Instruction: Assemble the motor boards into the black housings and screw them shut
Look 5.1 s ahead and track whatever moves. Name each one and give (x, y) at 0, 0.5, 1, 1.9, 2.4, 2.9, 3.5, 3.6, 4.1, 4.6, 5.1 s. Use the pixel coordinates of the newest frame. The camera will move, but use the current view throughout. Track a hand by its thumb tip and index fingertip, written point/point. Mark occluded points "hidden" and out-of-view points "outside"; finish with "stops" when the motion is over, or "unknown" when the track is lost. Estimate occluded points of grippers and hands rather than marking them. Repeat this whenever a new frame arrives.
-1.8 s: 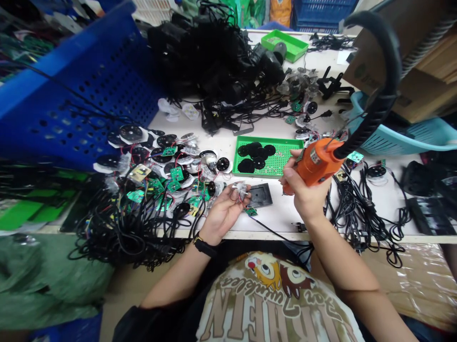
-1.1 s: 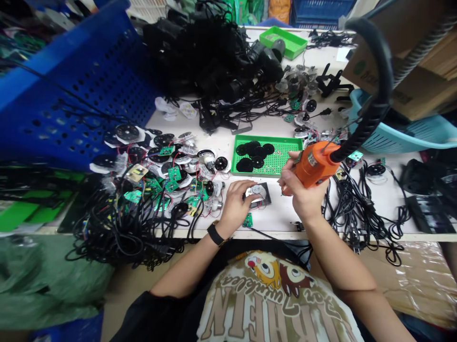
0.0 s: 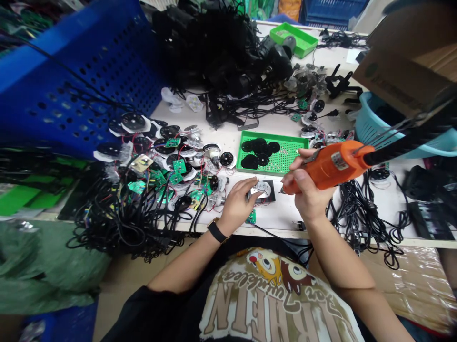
orange electric screwdriver: (328, 167) (320, 169) (321, 174) (320, 167) (319, 155) (320, 162) (317, 172) (307, 170) stops
right hand: (295, 171)/(299, 153) (281, 171)/(286, 155) (277, 172)/(282, 158) (276, 166)/(279, 154) (279, 159)/(286, 140) (271, 169)/(276, 146) (265, 178)/(267, 155) (261, 176)/(263, 156) (258, 175)/(259, 154) (251, 175)/(252, 151) (254, 178)/(258, 159)

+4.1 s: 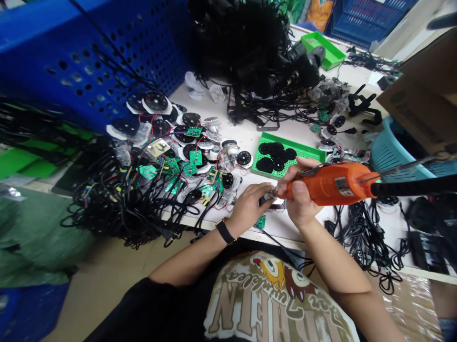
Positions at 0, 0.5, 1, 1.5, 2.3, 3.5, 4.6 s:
orange electric screwdriver: (330, 184) (323, 184) (328, 186) (322, 188) (334, 174) (247, 105) (247, 105)
left hand: (274, 199)/(275, 188) (274, 199)/(275, 189) (274, 199)/(276, 188) (273, 199)/(275, 190) (274, 198)/(275, 185) (270, 202)/(277, 187) (267, 211)/(271, 203)
right hand: (293, 184)/(295, 162) (282, 182)/(284, 158) (289, 187)/(294, 167) (281, 188)/(280, 165) (318, 174)/(323, 160) (285, 212)/(279, 202) (287, 216)/(278, 204)

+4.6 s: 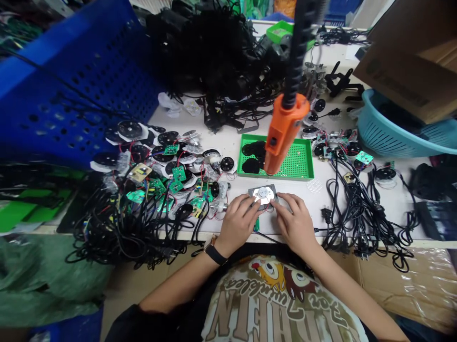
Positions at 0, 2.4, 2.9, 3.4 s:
orange electric screwdriver: (283, 131) (245, 182) (247, 186) (312, 191)
right hand: (279, 212)/(268, 202) (243, 209)/(253, 177) (246, 212)/(254, 181) (325, 213)/(279, 181)

